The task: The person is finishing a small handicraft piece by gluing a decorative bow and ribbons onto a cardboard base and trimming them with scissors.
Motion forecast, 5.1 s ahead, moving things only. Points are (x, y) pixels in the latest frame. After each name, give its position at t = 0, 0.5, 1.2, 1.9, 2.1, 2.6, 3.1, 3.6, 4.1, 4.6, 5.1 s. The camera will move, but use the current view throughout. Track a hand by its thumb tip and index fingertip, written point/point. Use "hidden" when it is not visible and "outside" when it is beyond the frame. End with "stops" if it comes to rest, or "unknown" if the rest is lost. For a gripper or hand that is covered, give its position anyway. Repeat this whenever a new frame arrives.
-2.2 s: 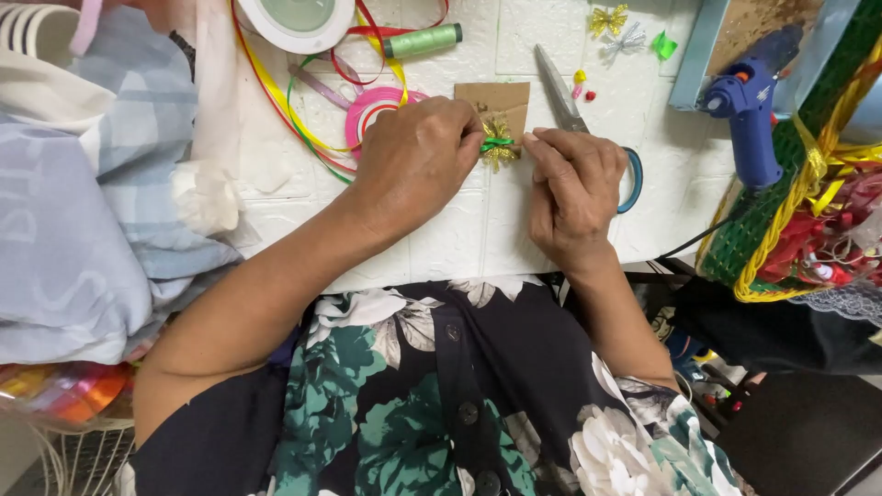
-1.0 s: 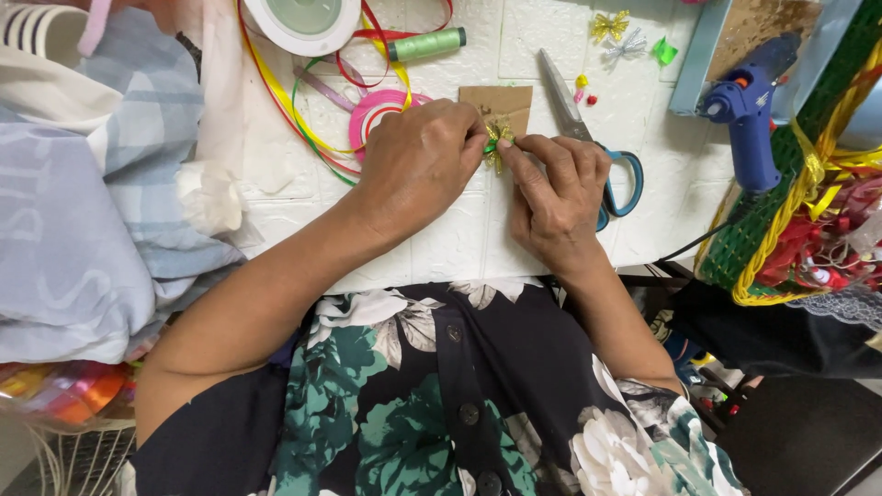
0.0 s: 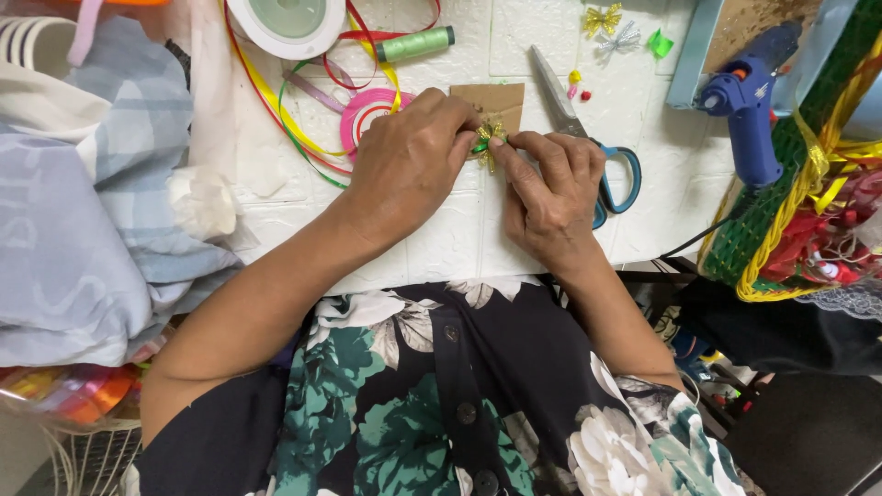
green and gold ribbon bow: (485, 142) (491, 142) (498, 143) (500, 142) (502, 143) (503, 141) (499, 143) (503, 143) (504, 143) (498, 146) (497, 148)
left hand: (471, 136)/(469, 128) (478, 140)/(474, 135) (479, 135)/(477, 129) (483, 133)/(479, 126) (485, 134)/(480, 130) (487, 137)/(482, 132) (484, 134)/(483, 131) (489, 137)/(482, 137) (492, 140)/(485, 137) (485, 150)/(488, 138) (462, 140)/(484, 141)
right hand: (532, 163)/(495, 143) (515, 163)/(493, 141) (547, 160)/(520, 146) (538, 157)/(514, 138) (539, 157)/(516, 147) (536, 157)/(517, 140) (534, 157)/(512, 137) (533, 157)/(514, 138) (528, 169)/(512, 159) (524, 164)/(507, 146) (523, 163)/(507, 146)

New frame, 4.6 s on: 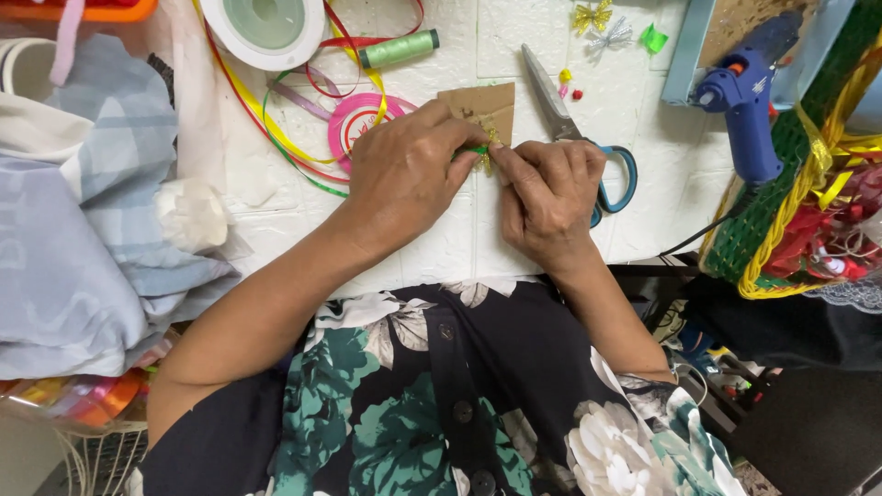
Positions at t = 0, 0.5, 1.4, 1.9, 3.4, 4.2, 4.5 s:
left hand: (471, 154)/(475, 141) (448, 144)/(470, 145) (478, 146)/(469, 146) (480, 143)/(470, 144) (474, 142)/(464, 145) (478, 142)/(465, 144) (466, 147)/(467, 143)
right hand: (512, 166)/(495, 149) (512, 166)/(495, 149) (506, 165)/(495, 146) (528, 160)/(521, 138) (532, 152)/(524, 144) (513, 169)/(487, 146) (508, 175)/(485, 147)

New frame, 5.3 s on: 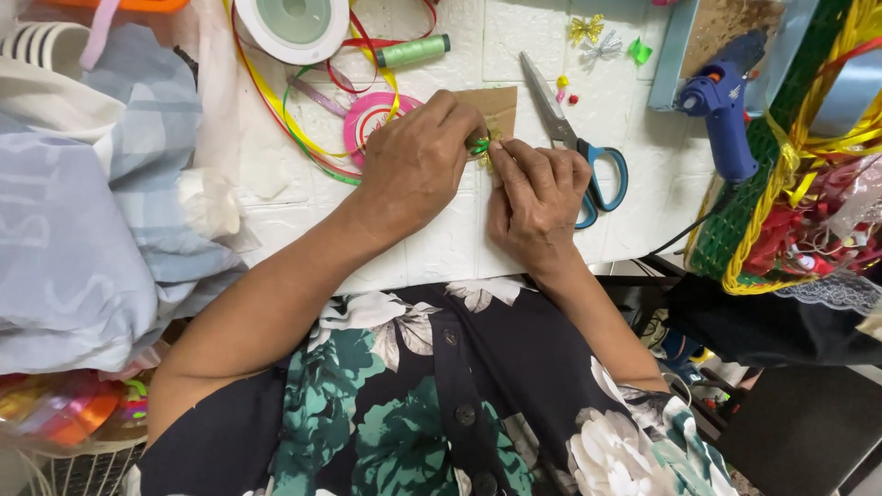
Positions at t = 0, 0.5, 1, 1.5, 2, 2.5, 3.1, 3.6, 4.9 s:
left hand: (454, 138)/(471, 136) (458, 144)/(471, 142) (467, 128)/(477, 125) (473, 131)/(477, 138) (476, 145)/(472, 151) (474, 141)/(470, 151) (473, 141)/(471, 150) (470, 138)/(473, 142) (469, 145)/(471, 148)
right hand: (510, 172)/(492, 146) (503, 170)/(494, 146) (505, 169)/(492, 147) (503, 169)/(495, 143) (507, 169)/(501, 142) (530, 169)/(514, 150) (515, 165)/(493, 147) stops

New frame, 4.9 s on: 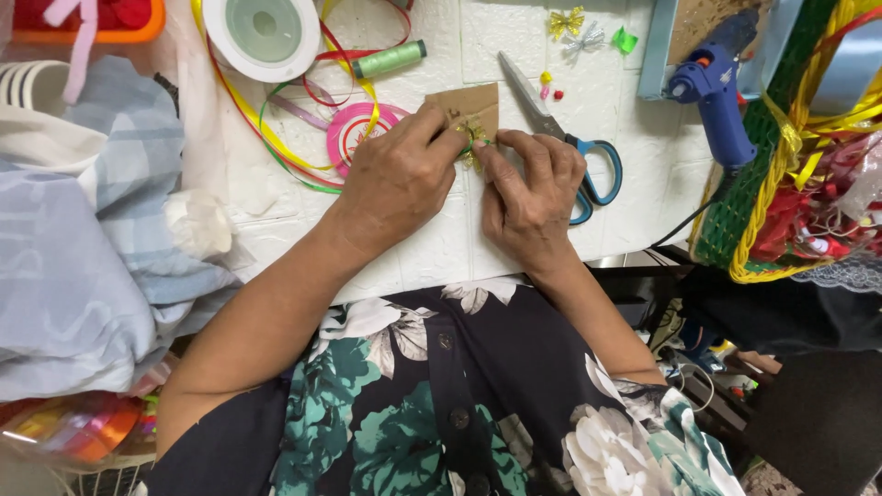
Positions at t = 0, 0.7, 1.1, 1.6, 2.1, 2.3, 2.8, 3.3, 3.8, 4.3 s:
blue hot glue gun: (712, 84) (712, 84) (723, 74) (639, 196) (530, 205) stops
right hand: (497, 166)/(476, 143) (734, 117)/(778, 75) (704, 134)/(749, 72) (635, 233)/(646, 215) (532, 230)/(550, 210) (532, 231)/(548, 209) (532, 228)/(549, 211) (531, 228)/(551, 217) stops

